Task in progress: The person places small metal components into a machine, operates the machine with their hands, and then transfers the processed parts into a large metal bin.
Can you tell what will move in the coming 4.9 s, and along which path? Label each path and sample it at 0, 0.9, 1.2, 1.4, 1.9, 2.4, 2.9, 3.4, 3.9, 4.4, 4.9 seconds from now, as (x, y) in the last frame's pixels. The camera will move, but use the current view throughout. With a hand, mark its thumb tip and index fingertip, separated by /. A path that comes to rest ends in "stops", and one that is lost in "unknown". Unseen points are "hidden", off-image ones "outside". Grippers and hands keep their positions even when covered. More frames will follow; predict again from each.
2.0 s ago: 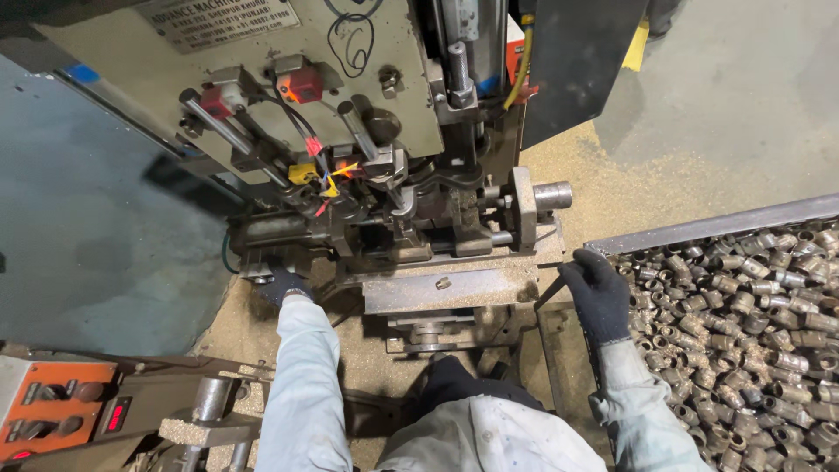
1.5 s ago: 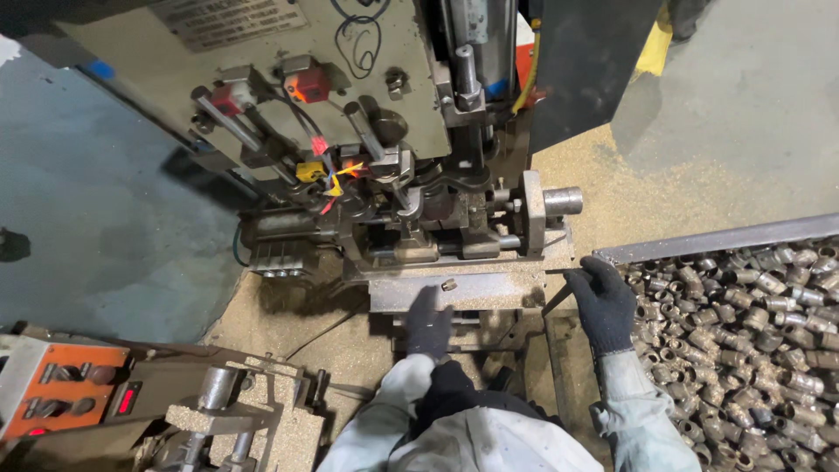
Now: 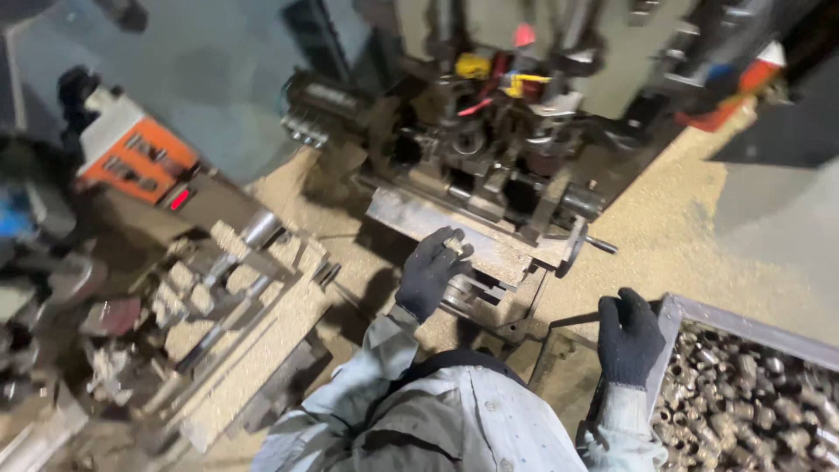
small brass fitting: (455, 245) (253, 378) (175, 423) (156, 410) hidden hidden hidden hidden hidden hidden hidden
left hand: (450, 253)/(450, 232) (247, 389)/(239, 371) (182, 428)/(169, 420) (163, 419)/(152, 412) (126, 411)/(129, 407) (142, 408)/(134, 398) (162, 405)/(138, 394) outside outside outside outside
right hand: (606, 302)/(622, 293) (394, 352)/(397, 335) (297, 409)/(296, 393) (277, 437)/(274, 422) (283, 421)/(283, 408) (187, 440)/(170, 420) (156, 411)/(145, 399) (139, 416)/(117, 411) (154, 407)/(145, 399) (174, 427)/(174, 419) (309, 427)/(312, 417)

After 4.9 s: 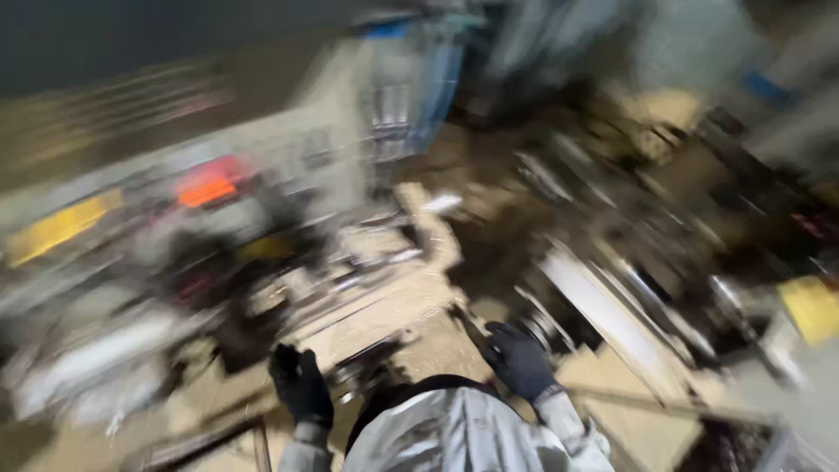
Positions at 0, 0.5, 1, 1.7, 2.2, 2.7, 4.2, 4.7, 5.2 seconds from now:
small brass fitting: hidden hidden hidden hidden (627, 274) (654, 295) stops
left hand: (309, 351)/(288, 346) (510, 331)/(511, 324) (670, 264)/(655, 247) (613, 251)/(597, 235) (634, 286)/(620, 265) (641, 326)/(635, 309) outside outside (648, 452)/(657, 451)
right hand: (484, 354)/(486, 347) (622, 405)/(629, 395) outside outside (743, 470)/outside outside outside outside outside

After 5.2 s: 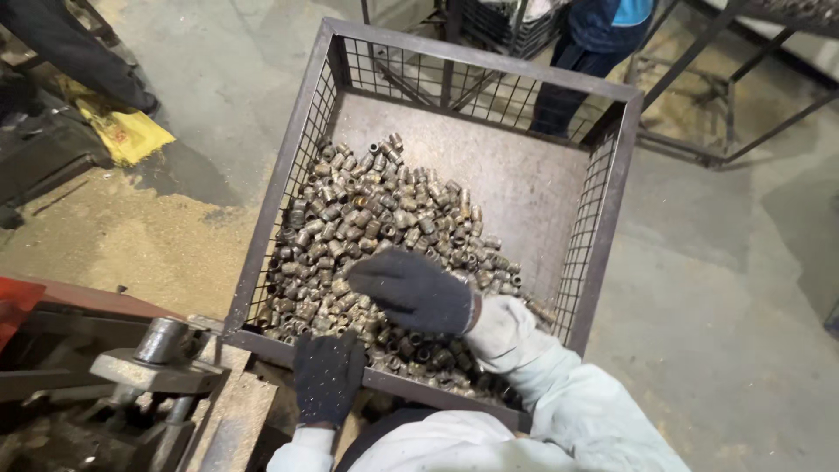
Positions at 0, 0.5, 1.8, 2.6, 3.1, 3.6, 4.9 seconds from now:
small brass fitting: (342, 285) hidden hidden (387, 226) hidden hidden hidden
left hand: (360, 346)/(354, 331) (360, 332)/(361, 307) (353, 309)/(342, 295) (355, 311)/(348, 297) (352, 312)/(343, 303) (365, 320)/(353, 318) (355, 429)/(348, 429)
right hand: (376, 303)/(345, 284) (355, 275)/(334, 256) (332, 321)/(320, 295) (384, 237)/(414, 194) (329, 328)/(313, 317) (342, 329)/(329, 306) (332, 439)/(320, 417)

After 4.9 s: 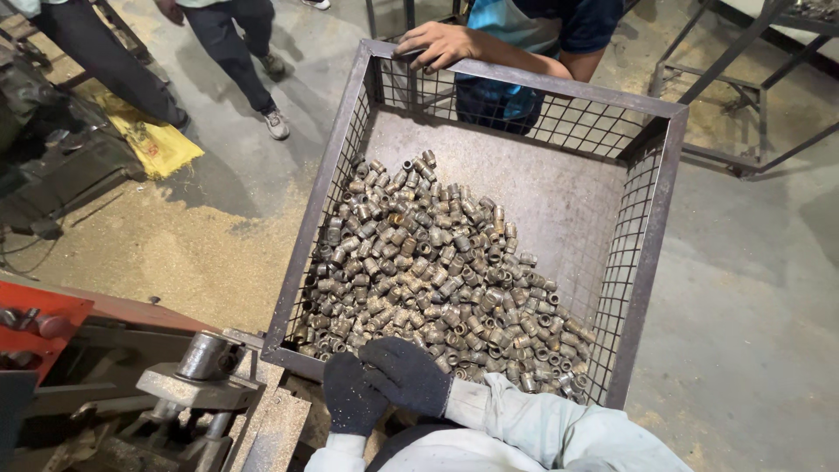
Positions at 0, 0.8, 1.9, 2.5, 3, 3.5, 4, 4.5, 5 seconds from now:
left hand: (387, 376)/(380, 375) (401, 320)/(394, 319) (410, 270)/(405, 270) (402, 262)/(402, 249) (392, 267)/(390, 263) (399, 270)/(400, 263) (405, 280)/(390, 275) (401, 286)/(389, 284) (406, 292)/(393, 286)
right hand: (368, 382)/(361, 363) (385, 325)/(379, 301) (398, 279)/(393, 254) (412, 242)/(419, 205) (462, 237)/(477, 220) (393, 312)/(379, 298) (391, 297)/(383, 276) (387, 300)/(380, 279) (391, 307)/(379, 289)

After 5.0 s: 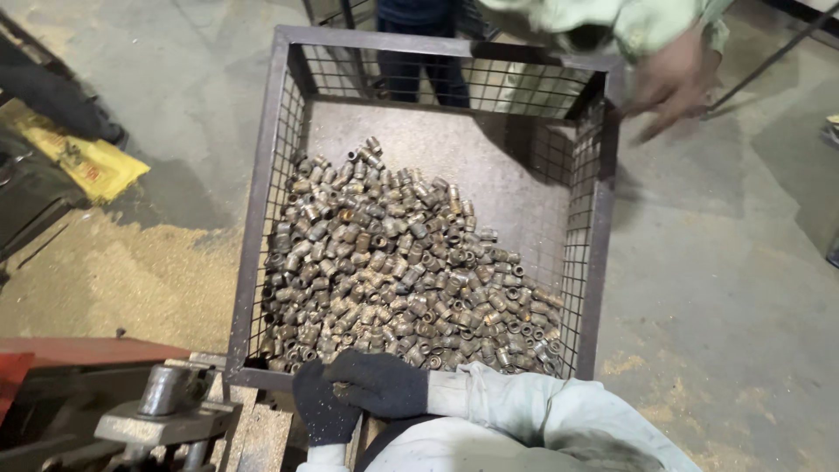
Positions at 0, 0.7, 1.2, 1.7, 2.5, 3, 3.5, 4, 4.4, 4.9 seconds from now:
small brass fitting: (341, 388) (328, 345) (319, 315) (302, 297) (126, 405) hidden hidden hidden hidden hidden
left hand: (362, 377)/(347, 373) (358, 338)/(345, 324) (332, 324)/(321, 296) (302, 310)/(291, 295) (144, 406)/(123, 401) (89, 417)/(70, 425) (116, 395)/(108, 392) (126, 396)/(108, 390) (124, 398)/(59, 411) (153, 390)/(122, 384)
right hand: (341, 396)/(327, 378) (341, 360)/(328, 343) (339, 321)/(321, 305) (322, 309)/(304, 289) (337, 279)/(329, 249) (338, 295)/(328, 281) (312, 308)/(298, 290) (259, 308)/(229, 284) (77, 404)/(38, 364) (114, 385)/(98, 373)

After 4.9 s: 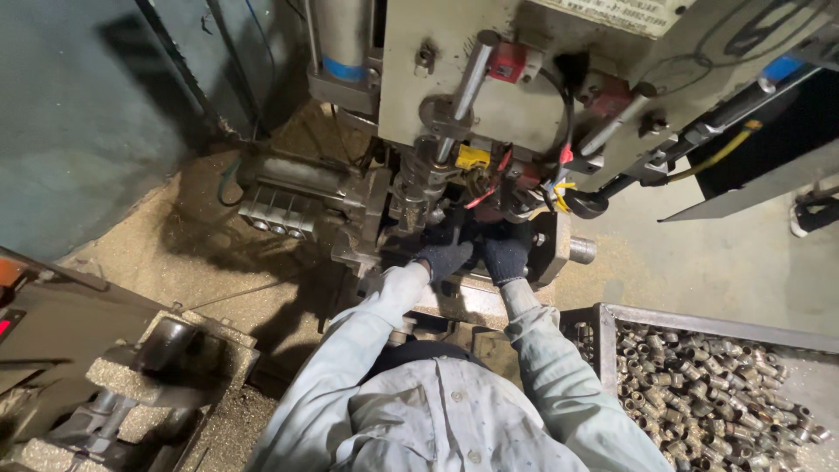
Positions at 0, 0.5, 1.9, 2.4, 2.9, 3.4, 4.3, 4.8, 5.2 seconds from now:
small brass fitting: (468, 300) (468, 300) (468, 300) (485, 282) (475, 317) (352, 383) outside hidden hidden
left hand: (468, 254)/(472, 233) (351, 273)/(330, 266) (432, 284)/(420, 259) (474, 289)/(477, 279) (467, 327)/(462, 306) (359, 395)/(343, 368) outside outside outside
right hand: (478, 233)/(485, 220) (489, 251)/(502, 232) (544, 317)/(580, 295) (528, 333)/(545, 310) (491, 342)/(504, 313) (365, 376)/(366, 346) outside outside outside

